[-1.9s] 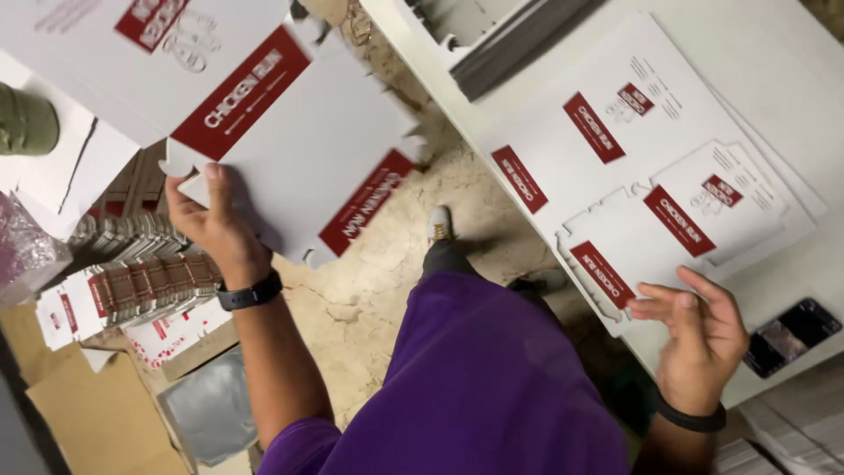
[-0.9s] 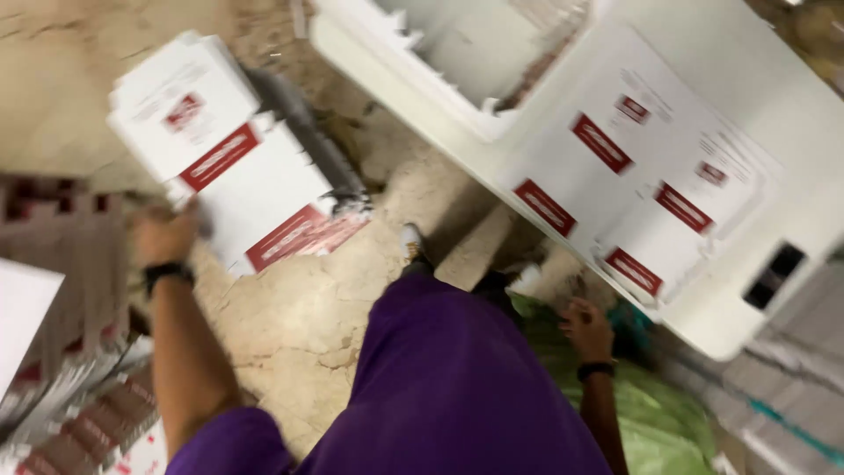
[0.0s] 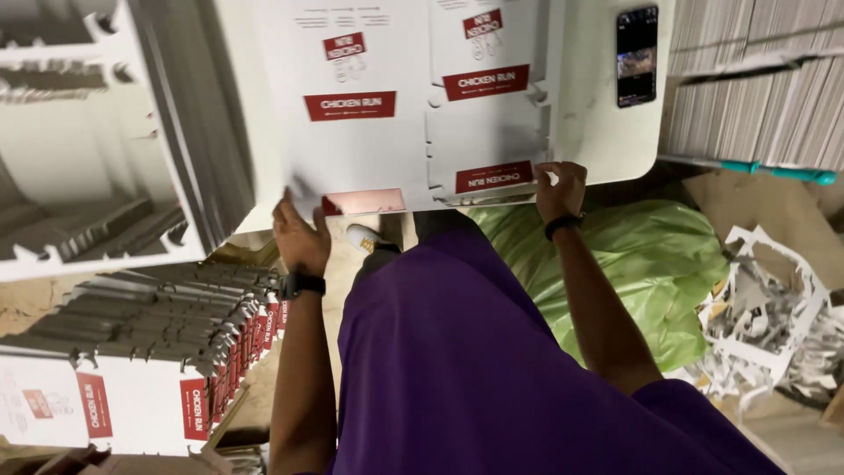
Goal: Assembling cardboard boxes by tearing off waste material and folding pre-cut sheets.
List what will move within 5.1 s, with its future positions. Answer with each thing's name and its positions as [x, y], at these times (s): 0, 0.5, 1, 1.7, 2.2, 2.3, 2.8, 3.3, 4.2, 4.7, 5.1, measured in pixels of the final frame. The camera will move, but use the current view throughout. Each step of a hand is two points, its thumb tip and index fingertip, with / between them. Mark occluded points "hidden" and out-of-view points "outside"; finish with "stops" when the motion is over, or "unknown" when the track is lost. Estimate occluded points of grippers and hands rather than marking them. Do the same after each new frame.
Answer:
pre-cut cardboard sheet with waste frame: [419, 92] [449, 64] [441, 65] [442, 72] [459, 35] [455, 30] outside outside outside outside outside
left hand: [318, 214]/[289, 190] [313, 207]/[292, 202] [345, 224]/[294, 197] [330, 227]/[295, 200] [335, 190]/[291, 137] [364, 164]/[333, 100] [403, 118]/[392, 29] [391, 39]/outside [422, 121]/[385, 33] [428, 121]/[390, 48] [408, 116]/[381, 41]
right hand: [541, 177]/[536, 169] [542, 208]/[542, 172] [546, 193]/[546, 168] [549, 189]/[545, 164] [494, 132]/[496, 100] [454, 103]/[460, 74] [408, 37]/[411, 48] [399, 32]/[413, 36] outside/[394, 47] [431, 9]/[418, 67] [407, 10]/[392, 63]

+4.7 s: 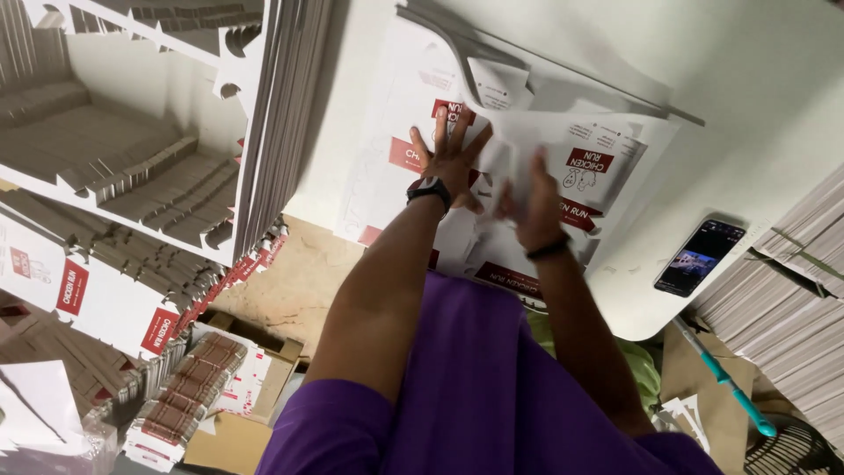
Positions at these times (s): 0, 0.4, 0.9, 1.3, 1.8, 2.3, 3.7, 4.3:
left hand: [481, 216]/[487, 130] [468, 195]/[482, 118] [405, 67]/[382, 37] [398, 83]/[379, 57] [389, 87]/[373, 82] [402, 75]/[380, 97] [371, 100]/[371, 154] [370, 104]/[383, 129]
right hand: [541, 152]/[499, 187] [517, 164]/[478, 177] [520, 154]/[489, 161] [472, 117]/[472, 129] [382, 102]/[391, 131] [395, 83]/[393, 128] [381, 163]/[390, 185] [367, 159]/[388, 184]

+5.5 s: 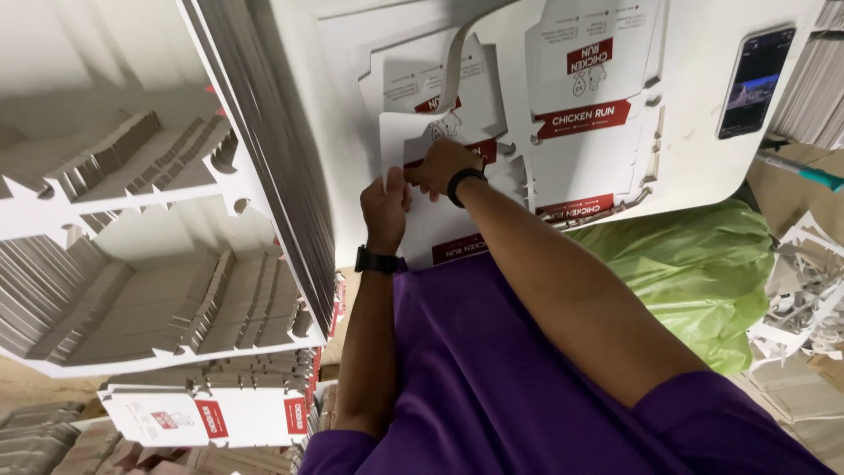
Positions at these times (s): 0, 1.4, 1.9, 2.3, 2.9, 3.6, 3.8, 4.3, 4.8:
left hand: [395, 164]/[408, 201] [415, 223]/[389, 213] [416, 210]/[396, 203] [410, 207]/[398, 211] [387, 241]/[376, 243] [449, 236]/[452, 238] [447, 232]/[451, 238] [453, 247]/[458, 252] [482, 229]/[486, 236]
right hand: [403, 180]/[424, 196] [402, 184]/[419, 192] [416, 236]/[440, 242] [422, 233]/[435, 241] [410, 239]/[433, 242] [468, 259]/[489, 251] [470, 261]/[489, 249] [468, 252]/[484, 243] [499, 227]/[453, 168]

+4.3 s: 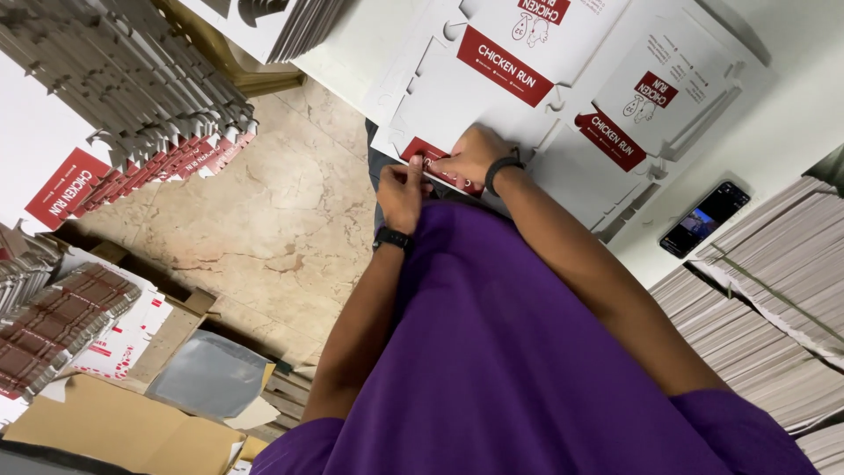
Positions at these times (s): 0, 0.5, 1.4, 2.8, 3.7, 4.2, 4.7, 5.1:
left hand: [421, 156]/[414, 173] [454, 168]/[446, 181] [415, 147]/[408, 155] [408, 152]/[397, 137] [396, 156]/[368, 153] [391, 156]/[367, 156] [397, 159]/[380, 164] [396, 157]/[375, 161]
right hand: [436, 167]/[452, 174] [466, 182]/[483, 86] [427, 145]/[476, 71] [400, 140]/[477, 68] [431, 131]/[451, 70] [474, 103]/[481, 62] [461, 112]/[460, 56] [451, 117]/[457, 64]

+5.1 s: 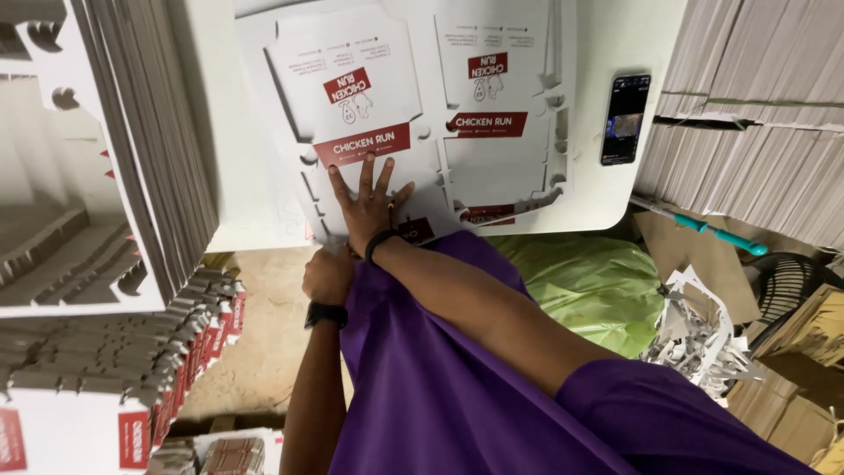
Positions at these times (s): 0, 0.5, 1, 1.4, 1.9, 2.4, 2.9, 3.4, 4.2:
pre-cut cardboard sheet with waste frame: [433, 129] [435, 129] [435, 129] [438, 126] [426, 138] [414, 133] [419, 138] stops
left hand: [347, 248]/[336, 259] [348, 251]/[342, 256] [347, 253]/[336, 263] [347, 253]/[325, 248] [377, 242]/[362, 190] [395, 237]/[397, 158] [400, 235]/[399, 157] [397, 234]/[406, 158] [393, 231]/[401, 157]
right hand: [360, 196]/[327, 170] [361, 193]/[329, 168] [348, 210]/[321, 164] [373, 209]/[369, 170] [442, 233]/[418, 246] [435, 228]/[408, 248] [432, 230]/[414, 254] [429, 233]/[413, 260] [421, 224]/[413, 251]

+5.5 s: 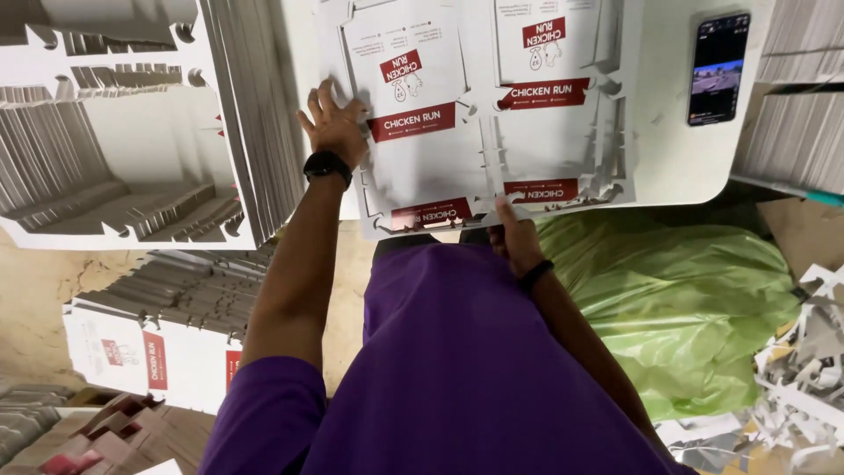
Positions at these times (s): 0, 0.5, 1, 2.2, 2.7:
pre-cut cardboard sheet with waste frame: [483, 106] [485, 102] [483, 98] [524, 74] [529, 77]
left hand: [341, 143]/[367, 103] [340, 131]/[351, 93] [355, 118]/[354, 93] [357, 136]/[385, 63] [193, 222]/[198, 142]
right hand: [500, 198]/[492, 231] [502, 190]/[491, 227] [544, 193]/[545, 200] [717, 84]/[710, 42] outside

